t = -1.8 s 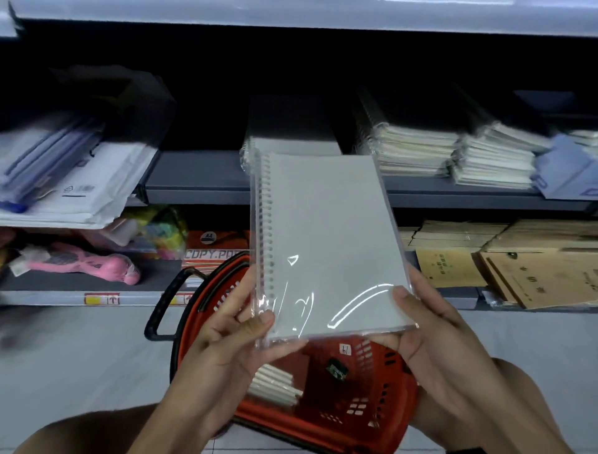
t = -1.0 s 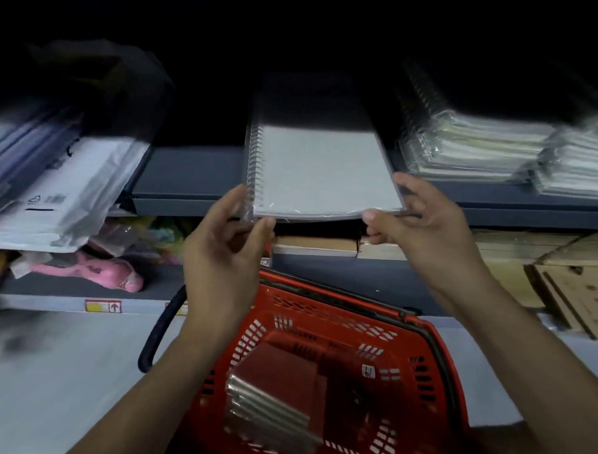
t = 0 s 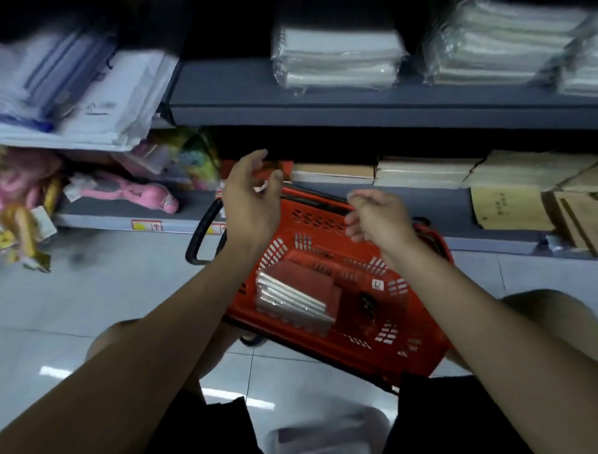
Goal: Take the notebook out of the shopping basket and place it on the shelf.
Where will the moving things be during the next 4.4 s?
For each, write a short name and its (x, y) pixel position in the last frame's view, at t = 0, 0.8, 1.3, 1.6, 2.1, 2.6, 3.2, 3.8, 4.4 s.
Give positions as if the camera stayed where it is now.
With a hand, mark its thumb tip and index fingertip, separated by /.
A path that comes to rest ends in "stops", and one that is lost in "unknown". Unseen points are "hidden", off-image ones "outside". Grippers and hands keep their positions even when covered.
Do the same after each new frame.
plastic-wrapped white spiral notebook: (299, 284) (298, 281) (308, 276) (320, 266) (386, 251) (378, 251) (370, 132) (338, 29) outside
left hand: (274, 169)/(265, 153) (276, 270)/(269, 272) (277, 262)/(274, 266) (280, 274)/(279, 282) (319, 338)/(323, 268) (285, 336)/(304, 280) (288, 206)/(306, 161) (287, 95)/(260, 71) (309, 38)/(289, 21)
right hand: (352, 196)/(345, 196) (316, 289)/(323, 295) (335, 278)/(332, 279) (349, 272)/(341, 268) (449, 319)/(432, 275) (468, 341)/(447, 279) (435, 205)/(420, 168) (381, 99)/(403, 87) (391, 47)/(409, 41)

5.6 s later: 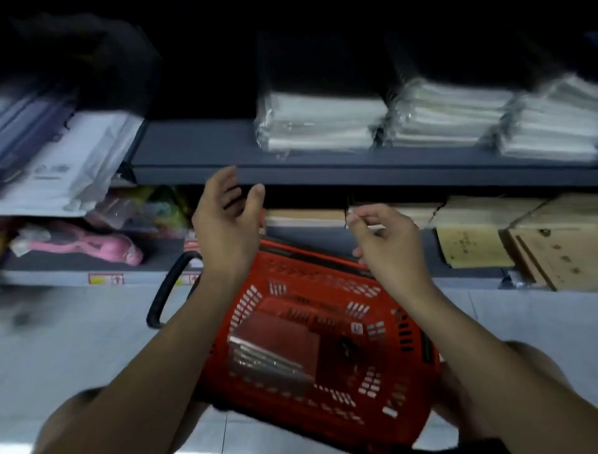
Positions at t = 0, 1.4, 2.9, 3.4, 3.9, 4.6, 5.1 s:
plastic-wrapped white spiral notebook: (274, 339) (275, 339) (375, 317) (338, 122) (317, 107) (314, 78) (315, 78)
left hand: (258, 185)/(236, 169) (243, 331)/(236, 333) outside/(288, 333) (265, 166)/(271, 123) (282, 157)/(253, 122) (281, 105)/(263, 96) (259, 195)/(247, 183)
right hand: (352, 213)/(350, 215) (302, 343)/(308, 344) (451, 389)/(438, 314) (400, 151)/(389, 113) (361, 164)/(376, 139) (351, 128)/(374, 125) (346, 208)/(352, 198)

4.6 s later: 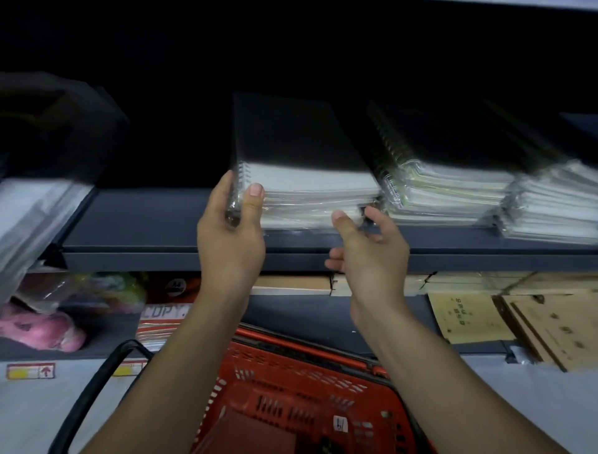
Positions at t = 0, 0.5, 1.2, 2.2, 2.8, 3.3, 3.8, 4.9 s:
plastic-wrapped white spiral notebook: (250, 436) (250, 436) outside outside outside (386, 408) (317, 189) (306, 154)
left hand: (257, 183)/(236, 168) (223, 302)/(209, 279) outside outside unknown
right hand: (341, 208)/(365, 201) (339, 313)/(346, 294) outside outside outside outside (391, 254)/(372, 214) (369, 194)/(381, 182)

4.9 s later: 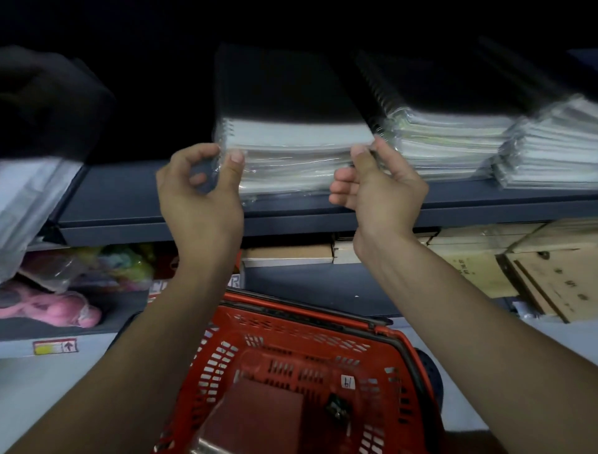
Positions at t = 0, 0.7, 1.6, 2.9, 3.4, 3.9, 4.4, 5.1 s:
plastic-wrapped white spiral notebook: (285, 105) hidden hidden (281, 124) (281, 124) hidden hidden hidden
plastic-wrapped white spiral notebook: (252, 419) (252, 419) (262, 432) outside (361, 447) (298, 149) (295, 136) (296, 104)
left hand: (236, 146)/(222, 147) (209, 355)/(193, 341) (234, 441)/(215, 432) outside outside (198, 178)/(211, 153) (246, 212)/(214, 175) (219, 169)/(201, 150)
right hand: (357, 148)/(370, 135) (298, 399)/(288, 405) outside outside outside (373, 175)/(354, 162) (371, 209)/(382, 187) (369, 167)/(358, 189)

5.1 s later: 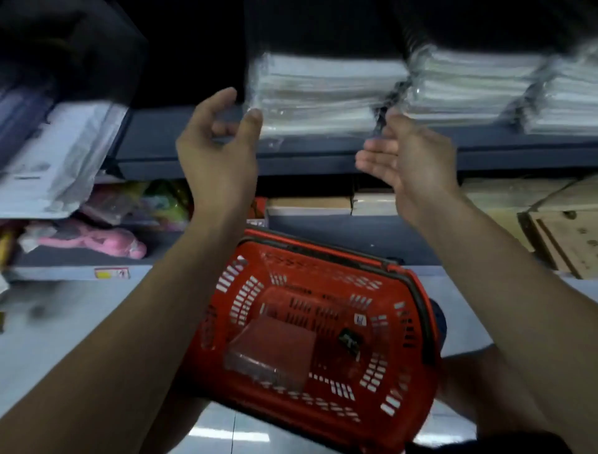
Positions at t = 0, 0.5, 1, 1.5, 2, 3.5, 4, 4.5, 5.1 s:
plastic-wrapped white spiral notebook: (273, 348) (273, 348) (279, 350) (287, 346) (309, 324) (348, 196) (317, 65) (324, 43) (321, 28)
left hand: (252, 106)/(235, 89) (239, 272)/(235, 267) (250, 354)/(239, 346) (252, 339)/(255, 330) (243, 404)/(261, 344) (268, 313)/(254, 237) (258, 125)/(249, 93) (282, 94)/(265, 69) (241, 151)/(222, 130)
right hand: (388, 107)/(376, 131) (316, 316)/(312, 324) (287, 363)/(298, 366) (304, 359)/(307, 363) (356, 389)/(338, 356) (443, 270)/(415, 233) (395, 100)/(390, 105) (387, 92)/(418, 71) (372, 146)/(387, 140)

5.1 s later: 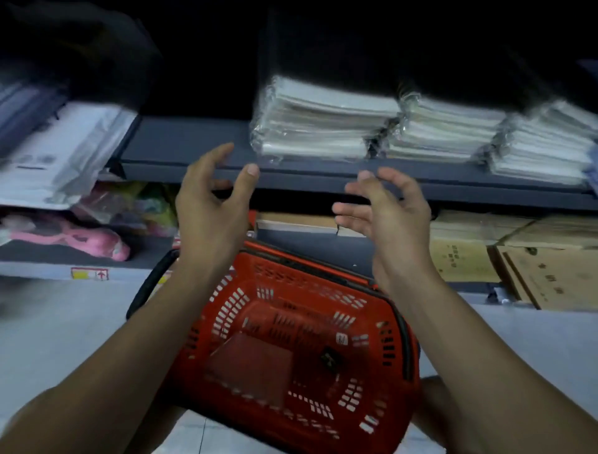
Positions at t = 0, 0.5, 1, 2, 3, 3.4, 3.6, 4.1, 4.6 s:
plastic-wrapped white spiral notebook: (252, 365) (252, 365) (255, 363) (309, 338) (344, 271) (332, 121) (327, 90) (332, 79) (334, 53)
left hand: (248, 164)/(232, 144) (223, 358)/(219, 351) (227, 348)/(220, 352) (251, 434)/(267, 371) (271, 358)/(269, 298) (267, 169)/(259, 138) (277, 95)/(260, 85) (282, 111)/(266, 89) (280, 85)/(261, 67)
right hand: (363, 171)/(376, 167) (295, 363)/(299, 370) (273, 380)/(282, 388) (365, 392)/(358, 354) (413, 334)/(406, 292) (392, 167)/(385, 140) (381, 118)/(381, 117) (388, 142)/(403, 132) (386, 105)/(401, 115)

